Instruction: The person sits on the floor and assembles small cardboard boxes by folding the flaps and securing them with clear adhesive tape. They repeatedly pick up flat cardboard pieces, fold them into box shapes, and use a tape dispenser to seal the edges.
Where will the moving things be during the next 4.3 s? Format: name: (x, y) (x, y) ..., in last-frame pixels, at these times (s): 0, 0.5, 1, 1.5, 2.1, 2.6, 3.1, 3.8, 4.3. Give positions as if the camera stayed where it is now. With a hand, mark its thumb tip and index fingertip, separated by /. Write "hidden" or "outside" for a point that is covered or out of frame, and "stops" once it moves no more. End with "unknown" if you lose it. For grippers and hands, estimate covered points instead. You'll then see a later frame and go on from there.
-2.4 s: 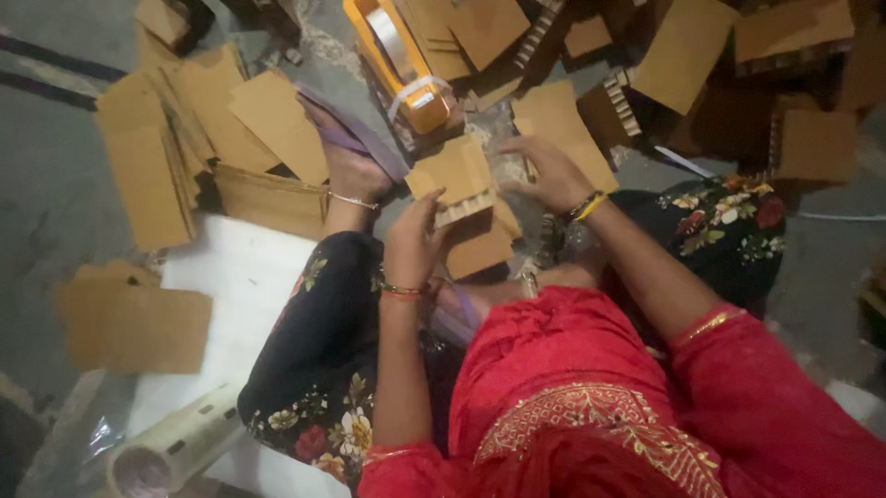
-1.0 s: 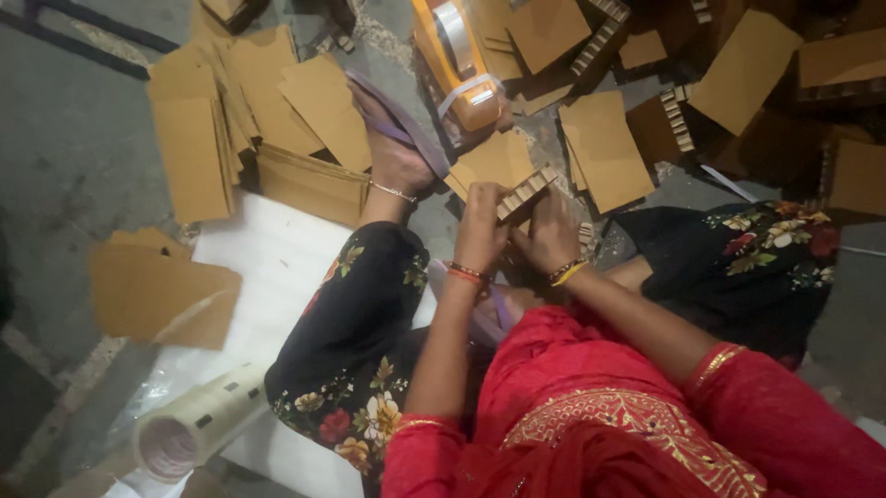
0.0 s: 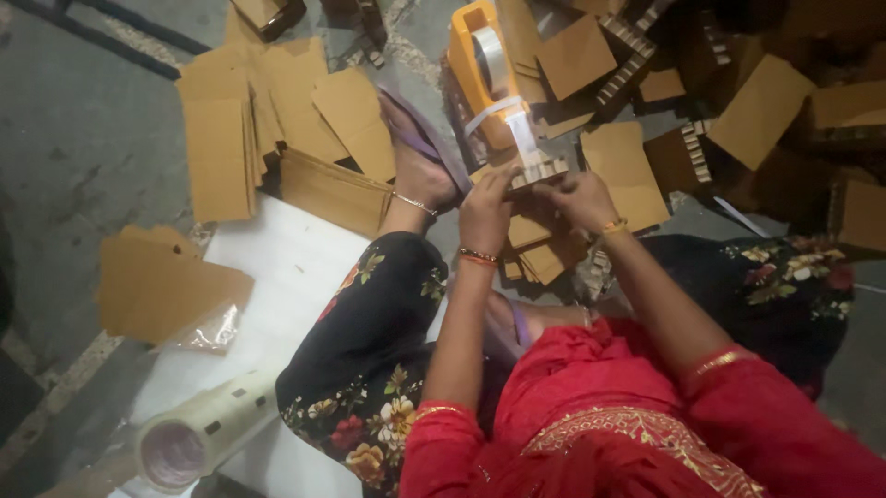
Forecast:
honeycomb cardboard corner piece: (537, 180) (534, 177) (564, 204) (513, 160) (528, 179) (536, 174) (535, 179) stops
left hand: (507, 199)/(516, 165) (502, 198)/(516, 165) (544, 233)/(562, 209) (492, 189)/(445, 186) (503, 193)/(503, 164) (508, 193)/(508, 163) (506, 194)/(518, 162) (531, 202)/(524, 165) (516, 196)/(515, 161)
right hand: (538, 191)/(552, 200) (501, 136)/(505, 144) (564, 176)/(550, 155) (540, 179)/(553, 138) (502, 89)/(511, 102) (544, 182)/(568, 178) (524, 147)/(522, 146) (545, 194)/(540, 167) (506, 104)/(514, 102)

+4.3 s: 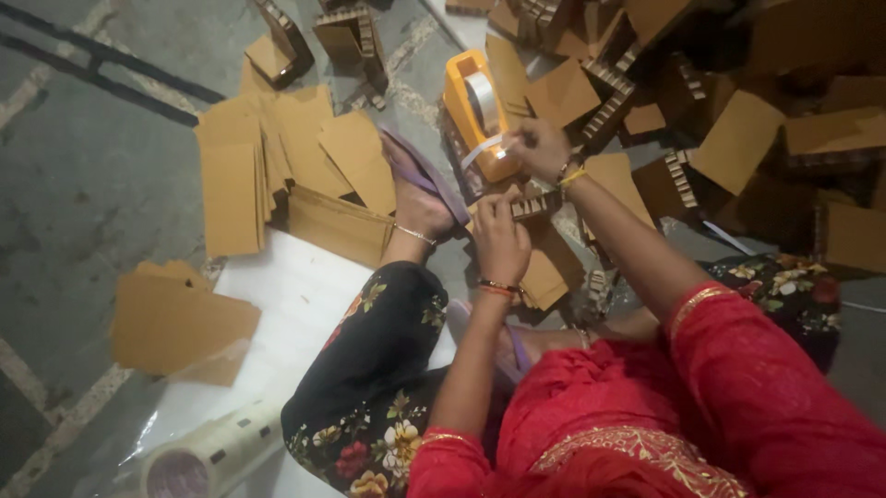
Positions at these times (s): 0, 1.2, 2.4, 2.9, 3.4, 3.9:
honeycomb cardboard corner piece: (605, 123) (605, 123) (618, 120) (547, 246) (528, 207) (528, 243)
left hand: (515, 225)/(513, 192) (531, 223)/(523, 199) (494, 225)/(464, 200) (502, 218)/(485, 190) (510, 213)/(502, 195) (503, 258)/(511, 229)
right hand: (506, 139)/(513, 137) (526, 188)/(538, 185) (576, 147)/(598, 126) (581, 254)/(584, 240) (545, 241)/(537, 228) (583, 191)/(587, 174)

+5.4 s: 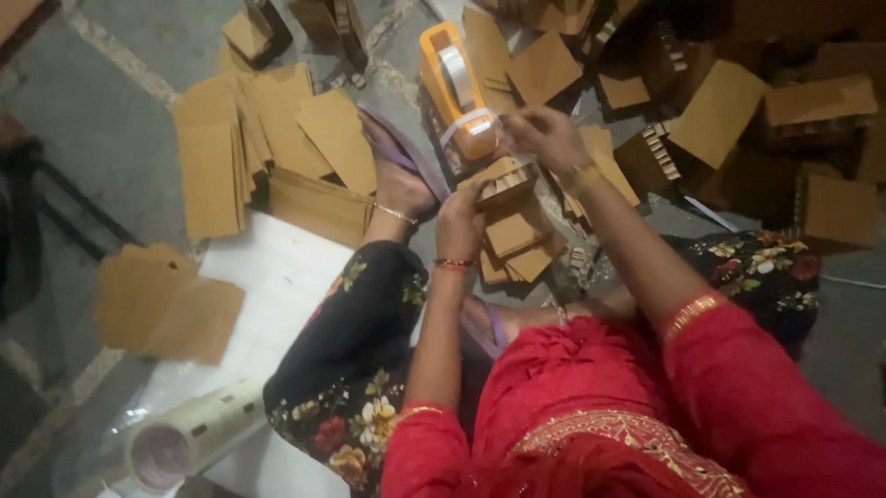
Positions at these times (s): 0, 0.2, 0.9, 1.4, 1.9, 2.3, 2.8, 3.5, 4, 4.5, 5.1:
honeycomb cardboard corner piece: (504, 191) (499, 186) (507, 186) (536, 200) (489, 174) (494, 191) (501, 185) (496, 183) (498, 178) (506, 176) (503, 195)
left hand: (476, 215)/(484, 184) (471, 211)/(481, 178) (481, 204)/(487, 172) (501, 212)/(516, 196) (467, 200)/(432, 183) (477, 208)/(473, 181) (480, 201)/(475, 173) (473, 207)/(476, 175) (471, 205)/(474, 174) (473, 204)/(484, 177) (489, 222)/(484, 181)
right hand: (513, 125)/(511, 123) (465, 103)/(479, 107) (500, 160)/(500, 139) (525, 177)/(517, 158) (524, 178)/(523, 155) (493, 122)/(495, 110) (500, 196)/(519, 205) (486, 151)/(497, 149) (492, 151)/(501, 141) (504, 157)/(507, 151) (516, 210)/(513, 178)

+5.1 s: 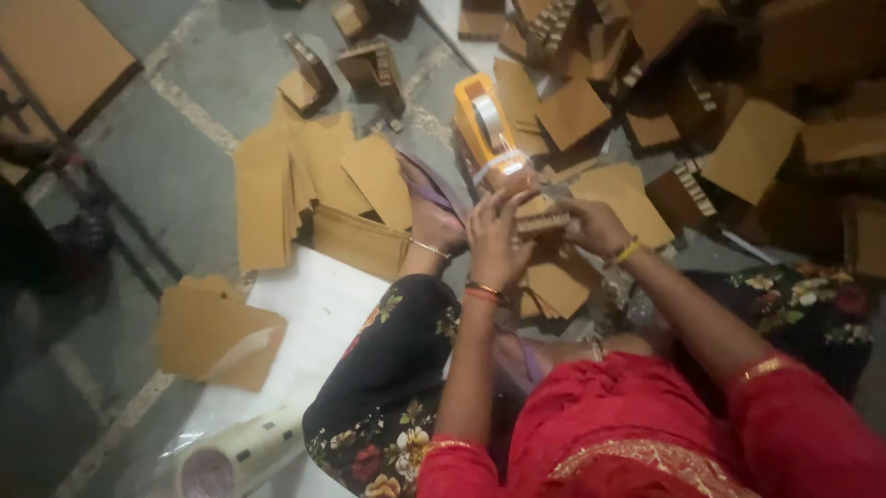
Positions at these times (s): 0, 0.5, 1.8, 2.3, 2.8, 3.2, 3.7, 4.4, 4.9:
honeycomb cardboard corner piece: (541, 219) (527, 220) (624, 265) hidden hidden hidden hidden hidden hidden
honeycomb cardboard corner piece: (572, 112) (572, 112) (572, 112) (572, 112) (572, 112) (572, 112) (572, 112) (572, 112) (629, 171)
left hand: (528, 243)/(524, 204) (521, 234)/(511, 211) (594, 277)/(597, 256) (507, 354)/(491, 331) (408, 461)/(390, 450) outside (363, 455)/(360, 449) (423, 325)/(421, 312) (476, 236)/(444, 219)
right hand: (554, 234)/(551, 204) (525, 170)/(528, 167) (672, 265)/(639, 248) (774, 88)/(735, 64) (712, 156)/(706, 152) (634, 198)/(627, 192) (614, 215)/(609, 205) (567, 154)/(561, 136) (653, 174)/(661, 165)

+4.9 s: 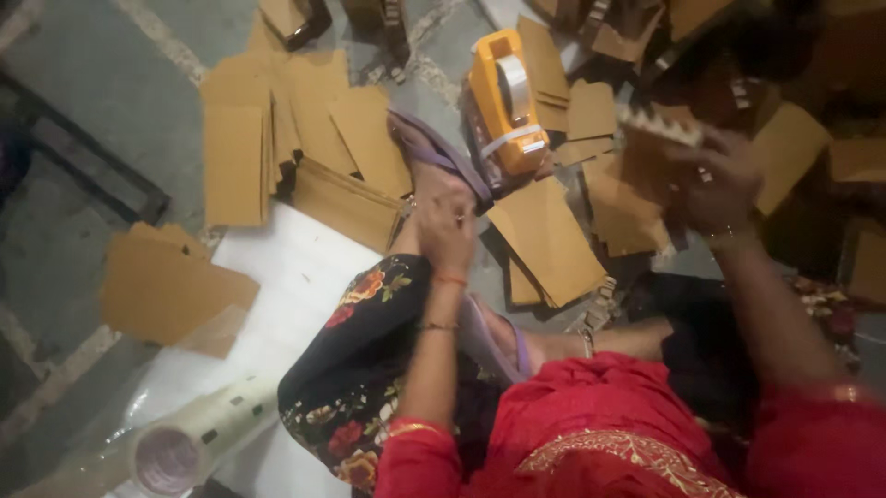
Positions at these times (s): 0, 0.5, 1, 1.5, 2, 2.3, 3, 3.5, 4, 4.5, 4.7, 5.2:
honeycomb cardboard corner piece: (662, 155) (578, 257) (586, 241) (603, 227) (608, 220) (594, 212) (559, 200) (562, 196) (565, 201) (589, 216) (586, 196) (566, 220)
flat brown cardboard sheet: (623, 210) (623, 210) (623, 210) (613, 174) (575, 241) hidden hidden hidden hidden hidden hidden hidden
left hand: (471, 207)/(439, 187) (460, 225)/(454, 214) (532, 246)/(522, 219) (533, 245)/(543, 216) (524, 237)/(537, 204) (537, 252)/(544, 208) (505, 221)/(519, 192) (513, 218)/(532, 191) (510, 219)/(528, 193) (511, 243)/(514, 224) (519, 233)/(491, 208) (518, 227)/(518, 200)
right hand: (667, 156)/(678, 148) (588, 221)/(568, 207) (574, 234)/(557, 217) (587, 212)/(618, 171) (554, 276)/(586, 232) (536, 253)/(566, 203) (520, 134)/(526, 142) (557, 214)/(576, 204) (527, 183)/(536, 184) (577, 233)/(568, 209) (566, 213)/(588, 179) (545, 179)/(539, 159)

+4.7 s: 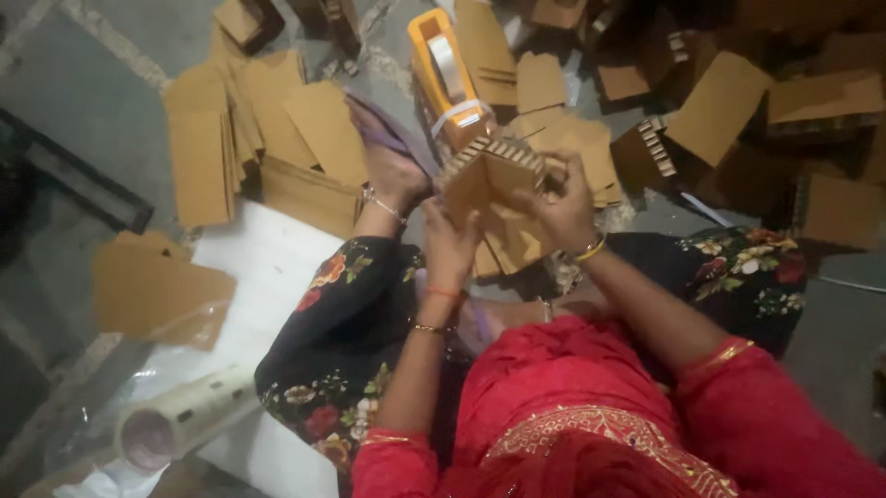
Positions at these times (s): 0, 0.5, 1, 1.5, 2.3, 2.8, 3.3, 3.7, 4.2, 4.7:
honeycomb cardboard corner piece: (494, 177) (495, 200) (501, 179) (503, 191) (513, 214) (495, 199) (500, 184) (498, 184) (537, 218) (593, 279)
left hand: (477, 216)/(447, 194) (478, 211)/(475, 184) (477, 202)/(479, 173) (478, 209)/(482, 177) (492, 230)/(498, 198) (480, 214)/(472, 185) (482, 205)/(476, 174) (483, 206)/(479, 174) (506, 232)/(518, 206) (525, 223)/(529, 208)
right hand: (519, 194)/(540, 158) (497, 161)/(492, 142) (508, 179)/(519, 191) (498, 159)/(498, 143) (522, 219)/(513, 188) (494, 128)/(493, 121) (510, 204)/(521, 208) (504, 169)/(503, 142) (525, 194)/(522, 188) (612, 271)/(607, 238)

